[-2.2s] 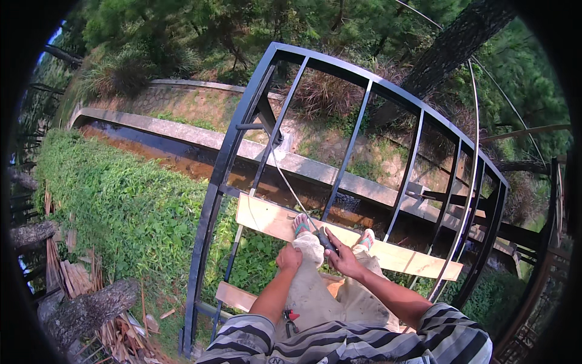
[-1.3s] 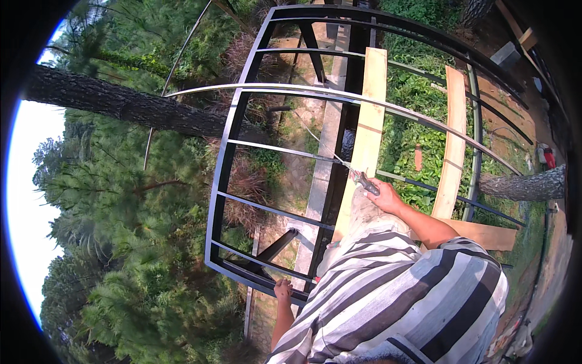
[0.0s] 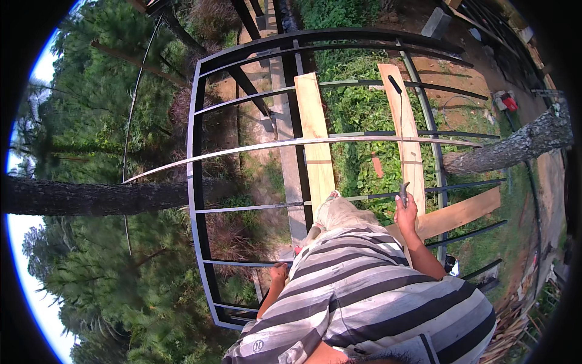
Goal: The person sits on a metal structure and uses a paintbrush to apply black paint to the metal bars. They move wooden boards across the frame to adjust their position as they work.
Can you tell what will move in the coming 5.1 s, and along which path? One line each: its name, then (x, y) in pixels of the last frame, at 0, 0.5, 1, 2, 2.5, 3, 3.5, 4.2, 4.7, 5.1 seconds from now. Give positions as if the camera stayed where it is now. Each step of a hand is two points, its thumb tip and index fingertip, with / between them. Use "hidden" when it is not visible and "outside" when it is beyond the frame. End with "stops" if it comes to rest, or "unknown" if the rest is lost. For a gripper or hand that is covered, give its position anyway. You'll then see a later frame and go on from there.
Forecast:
long-handled paint roller: (401, 141) (406, 141) (412, 168) (413, 141) (404, 132) (410, 119) (387, 92) (392, 109) (403, 131) (393, 113)
left hand: (286, 261)/(284, 260) (255, 200)/(254, 199) (270, 196)/(270, 197) (282, 168)/(282, 170) (279, 163)/(278, 166) (309, 147)/(310, 147) (363, 142)/(362, 143) (299, 166)/(296, 164) (272, 190)/(270, 191) (281, 175)/(280, 176)
right hand: (397, 196)/(401, 192) (396, 179)/(398, 178) (396, 194)/(402, 192) (395, 179)/(399, 181) (389, 181)/(395, 181) (392, 171)/(397, 170) (382, 147)/(387, 144) (385, 164)/(390, 163) (392, 175)/(393, 178) (392, 161)/(393, 162)

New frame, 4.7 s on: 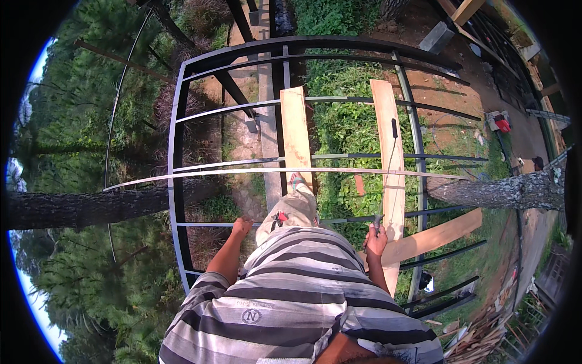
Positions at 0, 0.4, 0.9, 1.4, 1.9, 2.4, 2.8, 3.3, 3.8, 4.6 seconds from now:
long-handled paint roller: (388, 177) (381, 158) (361, 117) (355, 77) (330, 63) (322, 39) (299, 49) (290, 75) (280, 85) (272, 86)
left hand: (252, 220)/(249, 220) (261, 208)/(259, 207) (251, 202)/(250, 205) (247, 172)/(246, 175) (240, 175)/(240, 178) (230, 179)/(231, 181) (248, 210)/(250, 212) (265, 192)/(266, 195) (295, 175)/(293, 188) (297, 173)/(295, 184)
right hand: (371, 223)/(371, 225) (372, 211)/(373, 210) (362, 162)/(364, 163) (357, 119)/(360, 119) (337, 100)/(342, 99) (337, 80)/(341, 77) (316, 75)/(320, 74) (314, 84)/(312, 77) (302, 73)/(297, 73) (292, 74)/(287, 75)

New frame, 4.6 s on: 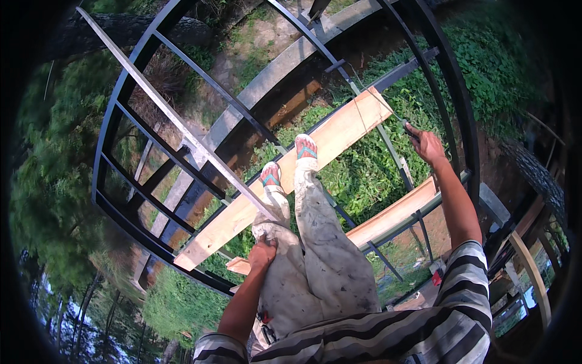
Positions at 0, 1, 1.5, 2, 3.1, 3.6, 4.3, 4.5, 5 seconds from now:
long-handled paint roller: (377, 101) (306, 182) (290, 179) (287, 179) (227, 110) (205, 97) (244, 125) (302, 111) (362, 88)
left hand: (274, 240)/(263, 233) (271, 244)/(263, 239) (268, 248)/(261, 241) (265, 247)/(259, 242) (275, 247)/(270, 243) (269, 247)/(264, 241) (277, 246)/(273, 241) (277, 245)/(273, 240) (267, 241)/(263, 236)
right hand: (413, 138)/(407, 125) (343, 224)/(337, 209) (326, 218)/(321, 205) (320, 220)/(315, 204) (261, 143)/(256, 130) (236, 119)/(231, 107) (275, 160)/(275, 146) (344, 162)/(342, 146) (396, 134)/(396, 121)

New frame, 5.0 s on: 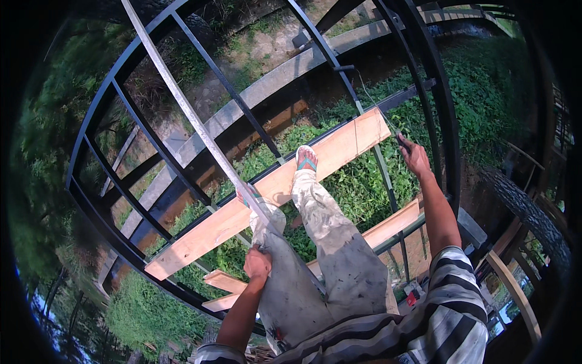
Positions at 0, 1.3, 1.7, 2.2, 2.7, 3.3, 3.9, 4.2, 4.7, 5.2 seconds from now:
long-handled paint roller: (375, 105) (168, 207) (151, 251) (148, 259) (136, 289) (116, 332) (132, 318) (132, 325) (149, 337) (151, 324)
left hand: (264, 252)/(258, 247) (244, 278)/(245, 272) (288, 300)/(293, 296) (312, 288)/(311, 284) (321, 287)/(325, 284) (263, 317)/(265, 311) (290, 314)/(291, 310) (291, 305)/(292, 302) (254, 331)/(258, 326) (241, 332)/(246, 328)
right hand: (403, 150)/(402, 138) (271, 253)/(281, 253) (242, 265)/(252, 254) (230, 248)/(240, 238) (197, 282)/(201, 283) (137, 327)/(134, 325) (141, 312)/(137, 305) (138, 313)/(135, 308) (143, 325)/(139, 318) (141, 316)/(135, 307)

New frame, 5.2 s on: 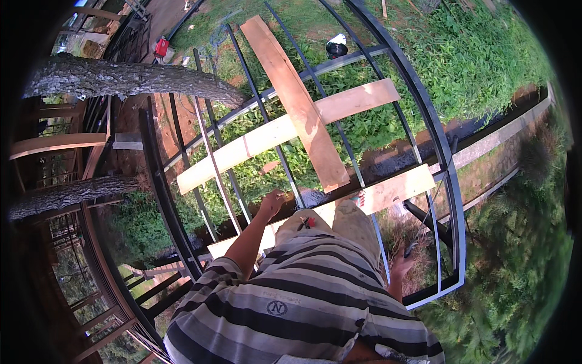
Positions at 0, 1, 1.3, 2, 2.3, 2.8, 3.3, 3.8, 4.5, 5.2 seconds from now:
long-handled paint roller: (433, 200) (410, 175) (405, 175) (424, 115) (393, 72) (347, 30) (362, 47) (346, 44) (338, 23) (346, 28)
left hand: (286, 197)/(285, 192) (280, 210)/(278, 205) (267, 226)/(266, 224) (282, 227)/(281, 226) (268, 177)/(268, 178) (238, 128)/(239, 128) (229, 119)/(231, 120) (224, 88)/(225, 90) (226, 71)/(229, 73) (239, 76)/(241, 80)
right hand: (404, 246)/(406, 251) (391, 231)/(394, 237) (390, 227)/(395, 232) (416, 161)/(419, 169) (380, 111)/(384, 119) (344, 53)/(349, 58) (359, 72)/(362, 78) (332, 59)/(336, 66) (326, 33)/(329, 39) (346, 30)/(357, 31)

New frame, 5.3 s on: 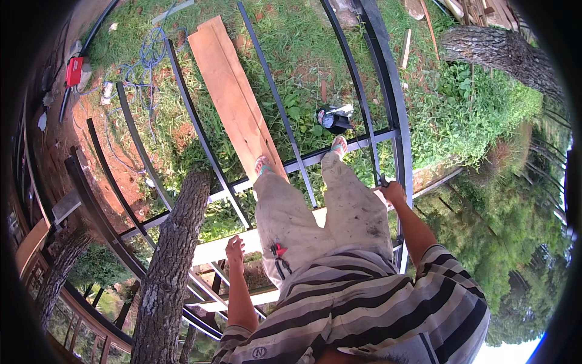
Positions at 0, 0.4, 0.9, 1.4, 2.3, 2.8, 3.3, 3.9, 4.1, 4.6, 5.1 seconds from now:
long-handled paint roller: (369, 155) (340, 134) (361, 112) (359, 115) (359, 115) (359, 115) (359, 115) (359, 115) (359, 115) hidden hidden
wide reddish wooden plank: (242, 114) (242, 114) (242, 114) (242, 114) (242, 114) (242, 114) (264, 170) (272, 170) (274, 172) (270, 173) (269, 168)
left hand: (239, 240)/(238, 237) (272, 262)/(277, 260) (285, 250)/(287, 247) (278, 184)/(276, 184) (252, 117)/(254, 118) (300, 125)/(302, 126) (277, 144)/(279, 139) (277, 160)/(282, 150) (278, 162)/(282, 154) (284, 163)/(290, 159) (279, 156)/(286, 151)
right hand: (378, 188)/(387, 189) (362, 147)/(363, 149) (381, 125)/(387, 115) (401, 163)/(403, 159) (324, 16)/(328, 19) (244, 3)/(249, 5) (231, 93)/(230, 91) (229, 122)/(228, 116) (235, 120)/(231, 119) (251, 124)/(239, 129) (240, 102)/(229, 104)

